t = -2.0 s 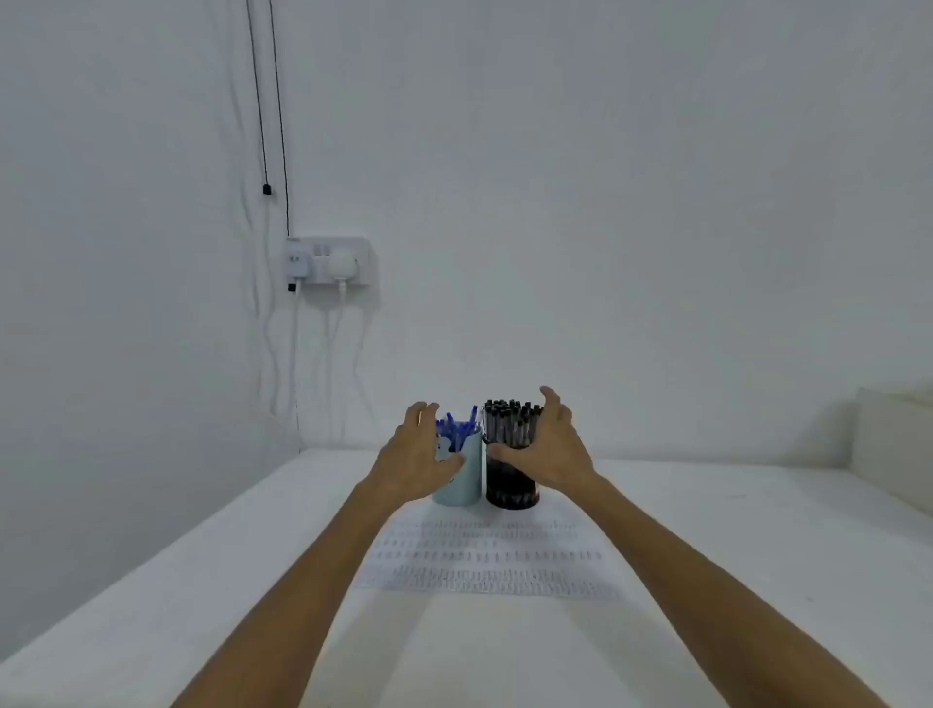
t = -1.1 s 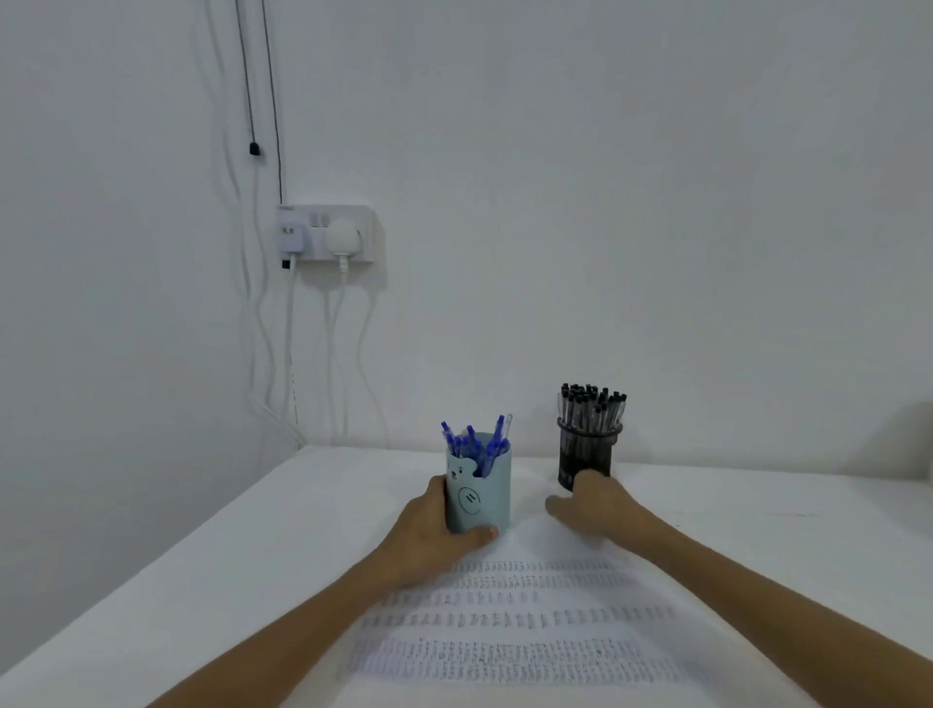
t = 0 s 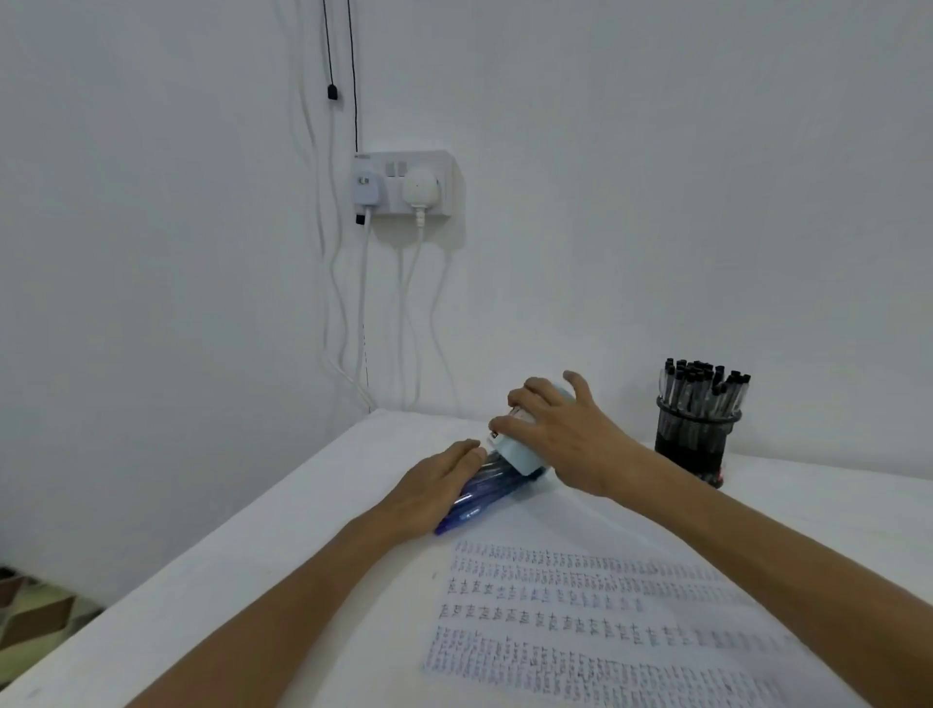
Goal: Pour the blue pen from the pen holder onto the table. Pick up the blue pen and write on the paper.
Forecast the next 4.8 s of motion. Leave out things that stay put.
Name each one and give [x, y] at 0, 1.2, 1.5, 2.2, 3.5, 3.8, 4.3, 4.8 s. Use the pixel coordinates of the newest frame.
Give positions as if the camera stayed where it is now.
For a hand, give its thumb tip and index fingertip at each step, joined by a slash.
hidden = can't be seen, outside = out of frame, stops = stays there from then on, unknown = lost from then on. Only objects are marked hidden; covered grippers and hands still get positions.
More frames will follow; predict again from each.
light blue bear pen holder: [525, 442] [535, 413] stops
bunch of blue pens: [481, 493] [505, 494] [494, 486] [502, 491] [470, 503] stops
clear silver pen: hidden [523, 510] [523, 510] [523, 510] [549, 477] [568, 461] [527, 473] [525, 494]
clear and blue pen cap: hidden hidden hidden hidden [494, 503] [452, 497] [441, 505] [441, 508]
sheet of paper with handwriting: [605, 613] [605, 613] [634, 645] [637, 690] [620, 673] stops
left hand: [483, 447]/[491, 457] [517, 525]/[502, 463] [499, 503]/[493, 464] [505, 514]/[497, 481] [494, 511]/[480, 543] [477, 525]/[444, 518] [477, 590]/[460, 522] [475, 593]/[452, 532]
right hand: [556, 451]/[498, 415] [570, 462]/[563, 437] [585, 490]/[575, 456] [559, 514]/[550, 474] [508, 482]/[509, 499] [541, 471]/[527, 482] [490, 510]/[498, 520] [487, 532]/[494, 539]

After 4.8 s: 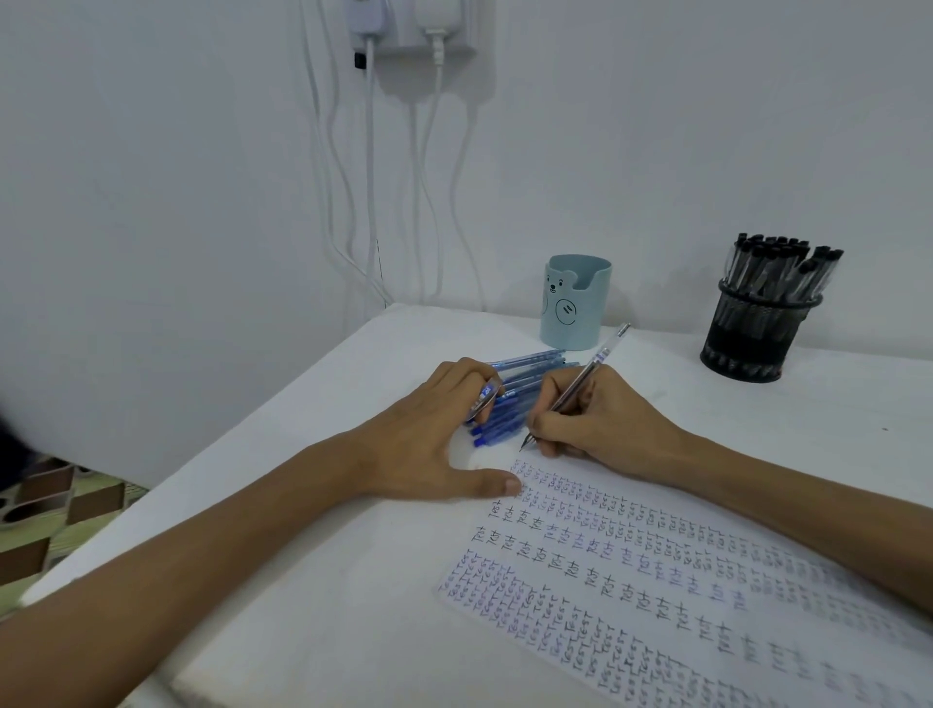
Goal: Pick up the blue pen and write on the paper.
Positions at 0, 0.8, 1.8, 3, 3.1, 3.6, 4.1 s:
clear silver pen: [576, 385] [577, 382] [578, 377] [568, 372] [563, 366] [581, 338] [707, 375]
clear and blue pen cap: [483, 400] [483, 399] [485, 399] [503, 407] [503, 400] [519, 382] hidden
left hand: [523, 485]/[497, 425] [523, 484]/[500, 423] [523, 485]/[502, 422] [496, 408]/[497, 424] [496, 402]/[497, 421] [520, 396]/[524, 414] [521, 444]/[523, 428]
right hand: [531, 425]/[539, 432] [535, 423]/[543, 433] [538, 416]/[546, 426] [525, 384]/[517, 396] [529, 371]/[523, 385] [545, 342]/[541, 355] [681, 368]/[723, 373]

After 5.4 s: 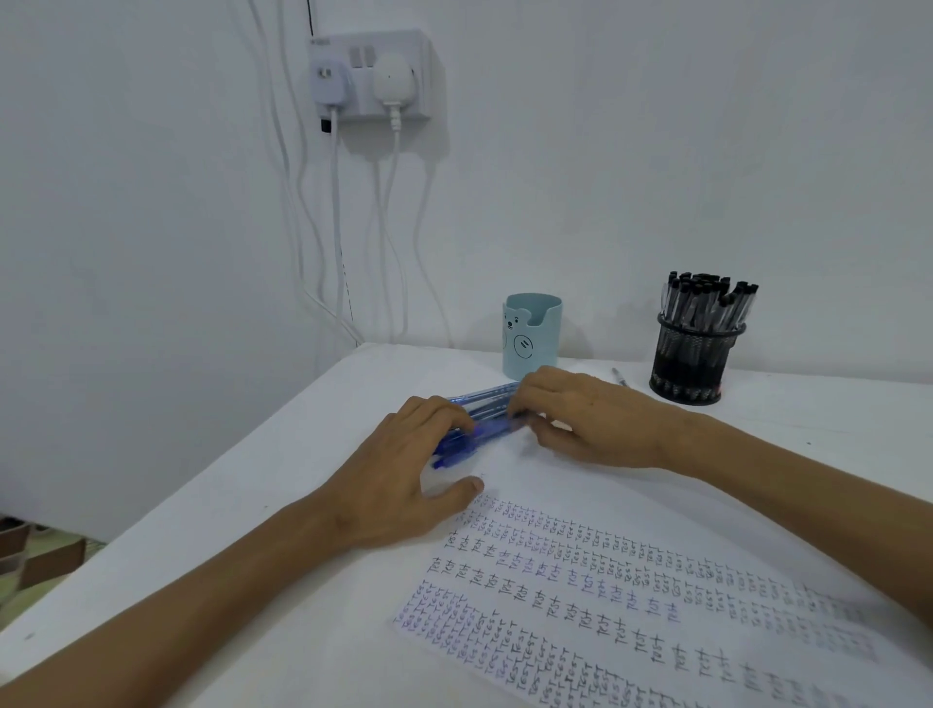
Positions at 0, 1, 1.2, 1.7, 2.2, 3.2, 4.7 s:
blue ballpoint pen: [493, 426] [542, 390] [537, 395] [531, 411] [530, 420] [531, 413] [562, 374]
left hand: [480, 481]/[476, 436] [470, 519]/[483, 433] [469, 519]/[480, 435] [468, 519]/[482, 440] [469, 521]/[483, 470] stops
right hand: [529, 418]/[519, 420] [498, 420]/[495, 428] [502, 427]/[510, 432] [494, 459]/[502, 464] [489, 461]/[496, 468] [494, 457]/[504, 464] [550, 348]/[547, 368]

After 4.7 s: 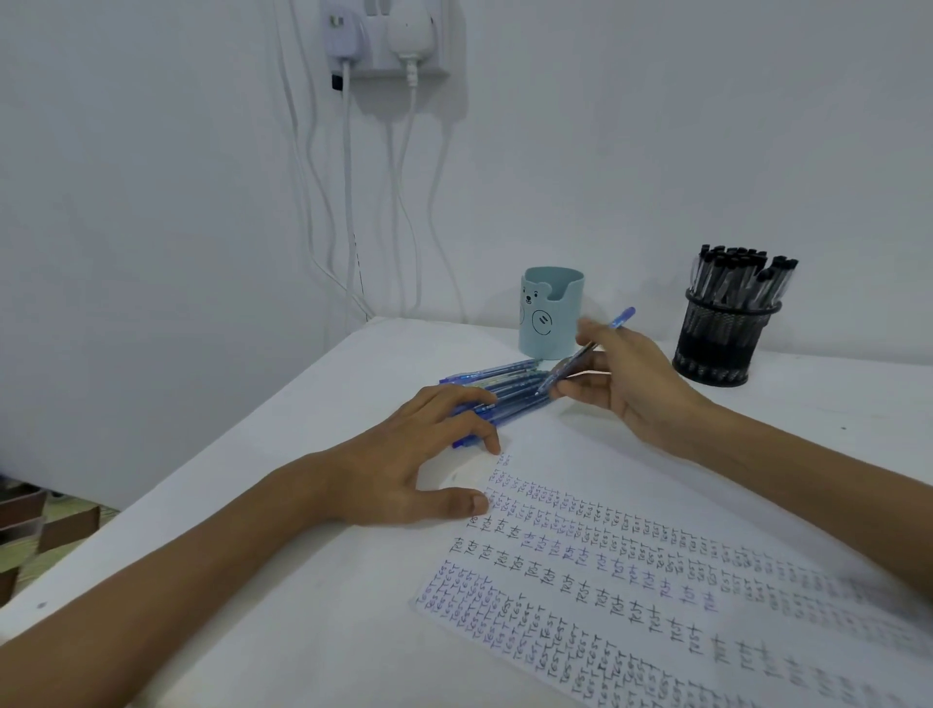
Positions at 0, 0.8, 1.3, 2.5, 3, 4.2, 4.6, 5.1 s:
blue ballpoint pen: [586, 350] [654, 369] [635, 359] hidden hidden [653, 383] stops
blue ballpoint pen: hidden hidden hidden [554, 362] [559, 362] [557, 392] stops
right hand: [575, 322]/[570, 344] [625, 345]/[642, 358] [614, 349]/[637, 340] [546, 371]/[577, 377] [533, 366]/[576, 381] [517, 437]/[525, 444] stops

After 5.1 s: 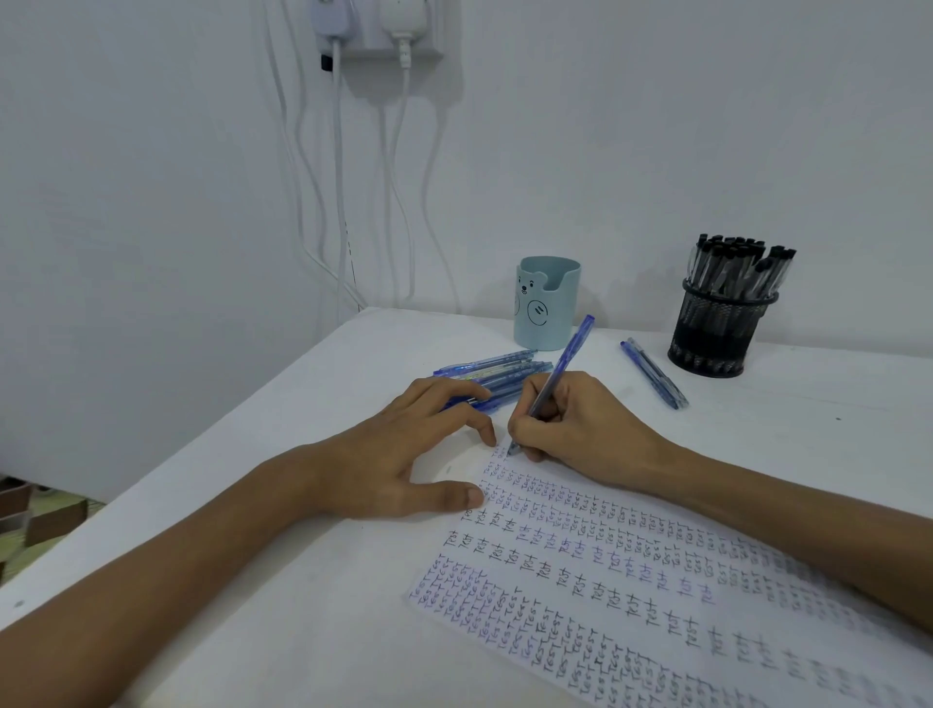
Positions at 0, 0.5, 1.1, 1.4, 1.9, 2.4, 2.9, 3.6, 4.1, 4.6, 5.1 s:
blue ballpoint pen: [553, 381] [552, 380] [555, 374] [579, 361] [564, 367] [576, 356] [627, 353] hidden hidden hidden [637, 373]
blue ballpoint pen: hidden hidden hidden hidden hidden hidden hidden [534, 394] [550, 348] [577, 336] [578, 356]
right hand: [512, 430]/[522, 439] [512, 427]/[523, 435] [514, 421]/[527, 426] [531, 381]/[536, 398] [563, 332]/[535, 367] [559, 326]/[549, 358] [606, 347]/[633, 331] [550, 391]/[545, 382] [563, 352]/[571, 352] [553, 329]/[585, 358] [535, 368]/[533, 391]

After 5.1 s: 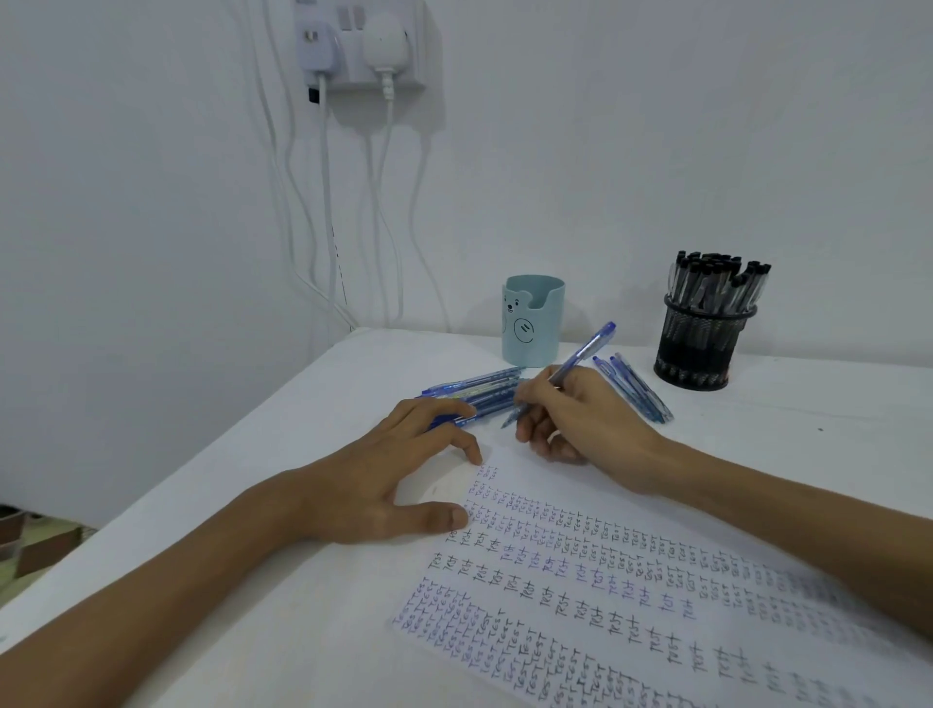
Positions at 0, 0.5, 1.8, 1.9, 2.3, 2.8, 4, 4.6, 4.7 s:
blue ballpoint pen: [561, 374] [547, 401] [547, 403] [546, 402] stops
right hand: [520, 387]/[518, 410] [503, 446]/[514, 454] [502, 451]/[515, 459] [503, 448]/[514, 456] [501, 456]/[510, 459] [504, 449]/[514, 459] [505, 445]/[517, 452] [516, 378]/[507, 391] [531, 362]/[513, 381]

